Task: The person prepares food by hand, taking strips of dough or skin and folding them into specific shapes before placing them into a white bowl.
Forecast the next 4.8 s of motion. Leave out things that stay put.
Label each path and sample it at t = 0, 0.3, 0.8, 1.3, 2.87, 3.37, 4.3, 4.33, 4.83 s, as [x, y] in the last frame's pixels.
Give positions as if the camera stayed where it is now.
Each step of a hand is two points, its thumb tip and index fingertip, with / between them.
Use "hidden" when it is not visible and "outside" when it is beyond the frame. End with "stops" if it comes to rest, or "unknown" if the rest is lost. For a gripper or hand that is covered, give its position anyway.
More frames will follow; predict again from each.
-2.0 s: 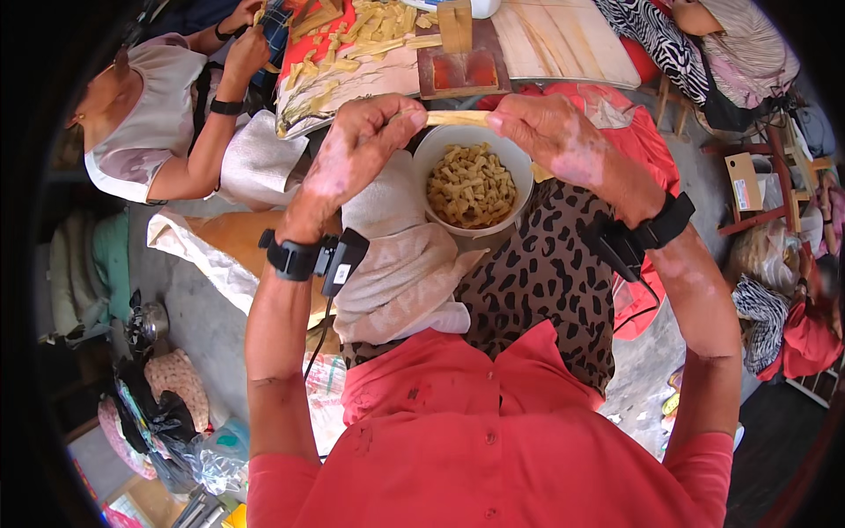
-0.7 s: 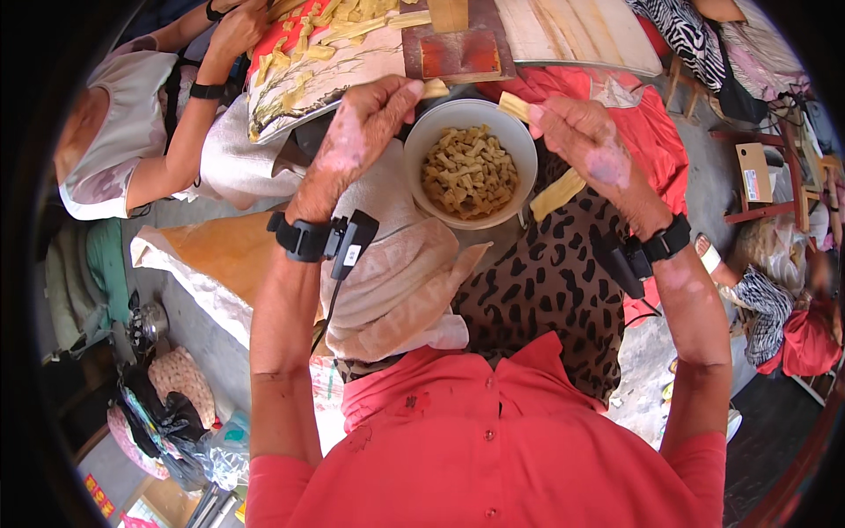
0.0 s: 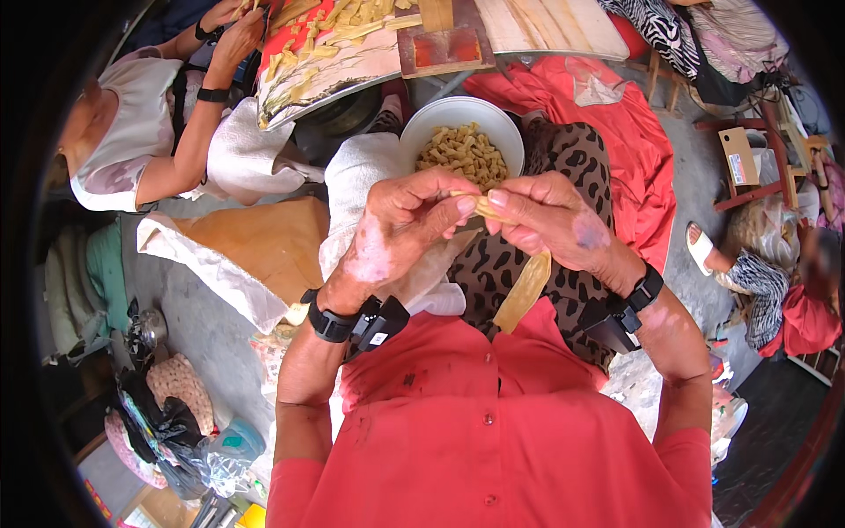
short yellow tofu skin strip: [486, 207] [429, 217] [387, 240] [446, 324] [410, 262] [438, 274] [431, 279] stops
left hand: [470, 205]/[477, 195] [376, 204]/[385, 191] [310, 221]/[316, 211] [438, 345]/[427, 328] [407, 300]/[425, 267] [436, 316]/[440, 294] [407, 283]/[411, 284] [409, 281]/[413, 280] [413, 274]/[419, 263]
right hand: [493, 196]/[497, 233] [471, 230]/[477, 256] [454, 269]/[471, 271] [468, 338]/[474, 329] [435, 293]/[429, 281] [452, 306]/[444, 295] [455, 297]/[438, 277] [453, 300]/[437, 280] [445, 307]/[445, 295]

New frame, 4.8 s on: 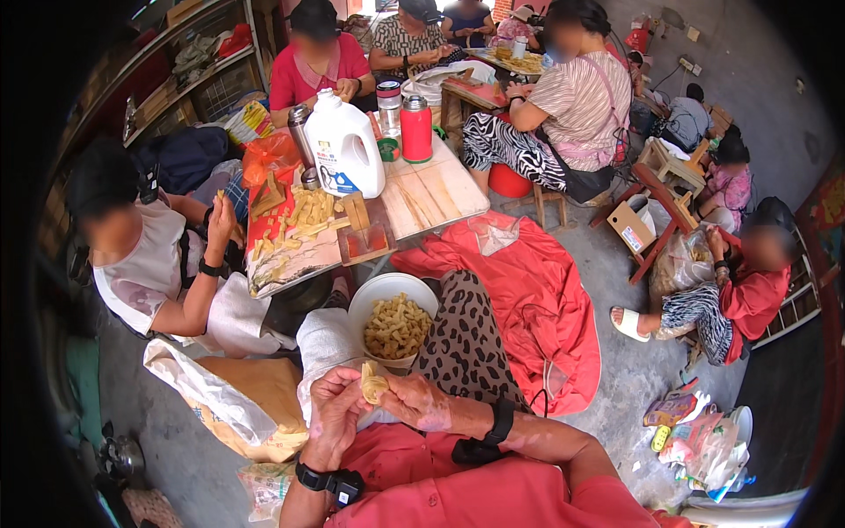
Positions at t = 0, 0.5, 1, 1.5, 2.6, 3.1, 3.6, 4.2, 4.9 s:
short yellow tofu skin strip: [372, 384] [377, 385] [369, 395] [371, 396] [391, 400] [388, 393] [398, 415] [389, 416] [411, 434]
left hand: [359, 379]/[362, 373] [379, 402]/[378, 383] [357, 401]/[369, 393] [360, 404]/[372, 399] [372, 407]/[382, 412] [383, 400]/[399, 392] [388, 423]/[397, 418] [370, 440]/[370, 425] [392, 446]/[395, 431]
right hand: [381, 397]/[381, 391] [383, 401]/[393, 400] [380, 411]/[381, 402] [385, 406]/[395, 408] [409, 396]/[406, 382] [406, 405]/[407, 381] [427, 420]/[417, 399] [444, 415]/[431, 402] [447, 432]/[435, 424]

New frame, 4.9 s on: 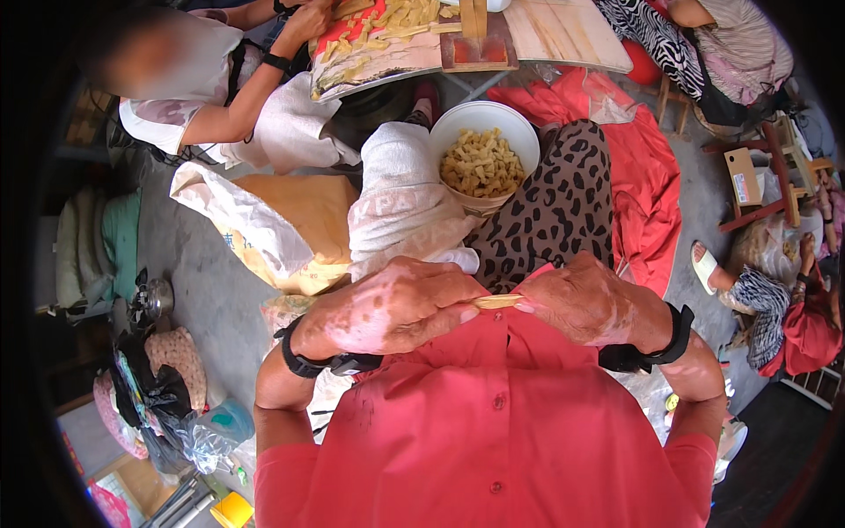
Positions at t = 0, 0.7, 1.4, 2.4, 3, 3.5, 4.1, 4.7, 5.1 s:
short yellow tofu skin strip: [494, 302] [441, 205] [484, 60] [520, 87] [487, 138] hidden hidden hidden hidden
left hand: [468, 314]/[478, 295] [400, 211]/[394, 209] [460, 59]/[456, 72] [434, 56]/[447, 83] [469, 131]/[477, 132] [388, 29]/[389, 20] [262, 162]/[264, 146] [317, 235]/[320, 224] [331, 239]/[334, 233]
right hand: [534, 310]/[526, 296] [500, 221]/[487, 210] [510, 62]/[518, 72] [536, 97]/[539, 114] [503, 145]/[507, 159] [516, 159]/[514, 167] [546, 193]/[539, 199] [532, 206]/[529, 216] [517, 214]/[515, 221]

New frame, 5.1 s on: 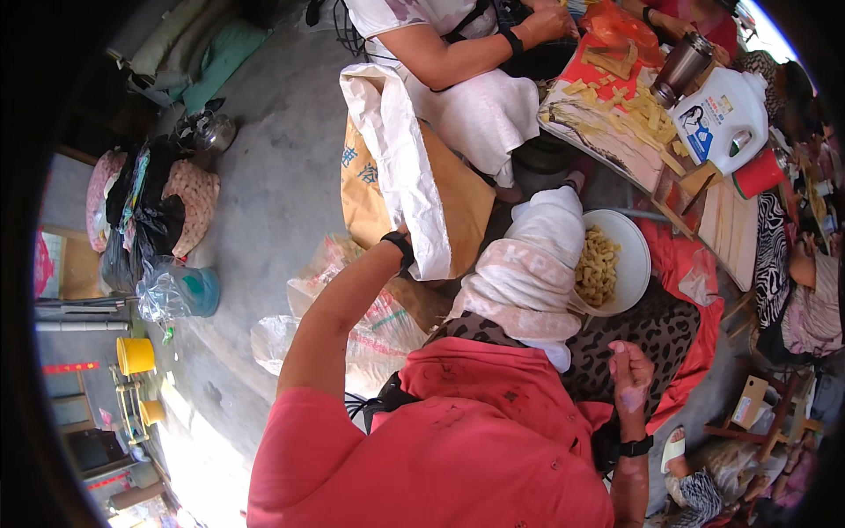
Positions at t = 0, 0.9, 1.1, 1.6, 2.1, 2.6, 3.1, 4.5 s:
bundle of long yellow tofu skin strips: hidden hidden hidden hidden hidden hidden [393, 207] [659, 288]
brown sack with white lining: [412, 185] [415, 202] [416, 201] [419, 205] [418, 205] [399, 204] [409, 198] [409, 198]
left hand: [437, 230]/[441, 226] [429, 242]/[430, 239] [426, 240]/[428, 238] [434, 239]/[435, 236] [432, 240]/[433, 237] [428, 221]/[429, 218] [383, 184]/[379, 201] [473, 277]/[472, 238]
right hand: [619, 346]/[611, 348] [601, 341]/[594, 344] [603, 342]/[596, 345] [602, 343]/[595, 347] [600, 343]/[594, 348] [601, 342]/[593, 345] [604, 337]/[597, 337] [747, 261]/[723, 265]

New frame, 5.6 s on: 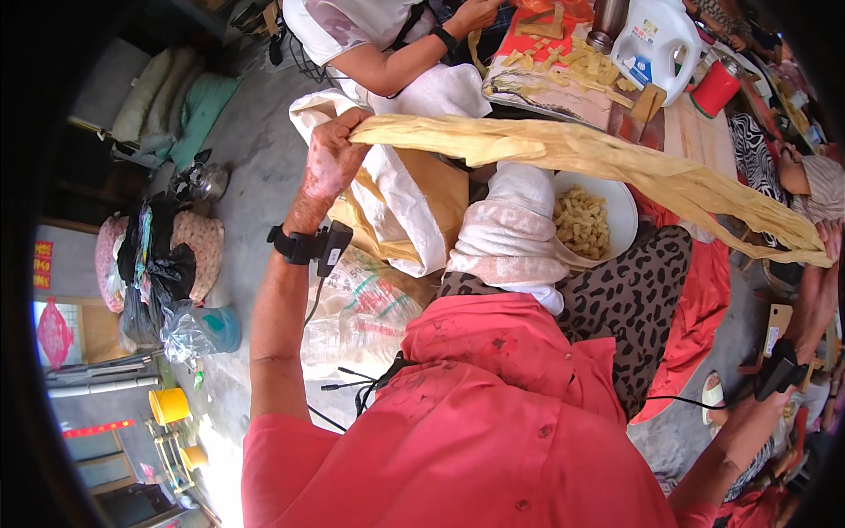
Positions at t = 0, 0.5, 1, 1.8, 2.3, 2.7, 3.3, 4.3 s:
bundle of long yellow tofu skin strips: [594, 152] [561, 88] [712, 243] [683, 247] [664, 247] [656, 249] [669, 221] [648, 236]
brown sack with white lining: [389, 198] [389, 198] [389, 198] [389, 198] [389, 198] [389, 192] [375, 176] [375, 180]
left hand: [372, 134]/[375, 124] outside unknown

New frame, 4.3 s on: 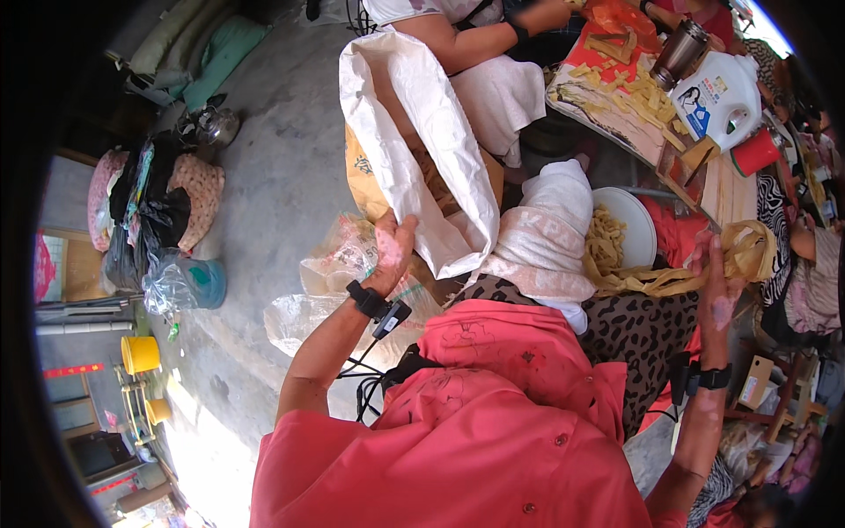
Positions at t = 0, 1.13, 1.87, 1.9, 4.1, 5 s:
bundle of long yellow tofu skin strips: [680, 279] [641, 250] [687, 216] [688, 216] [654, 251] [654, 251]
single long yellow tofu skin strip: hidden hidden hidden hidden [724, 346] [666, 283]
left hand: [414, 219]/[415, 214] [464, 225]/[470, 199] [641, 258]/[647, 225] [653, 261]/[659, 226] [661, 280]/[678, 265] [651, 277]/[665, 272]
right hand: [713, 237]/[706, 244] [657, 256]/[664, 240] [692, 226]/[690, 219] [693, 225]/[691, 217] unknown

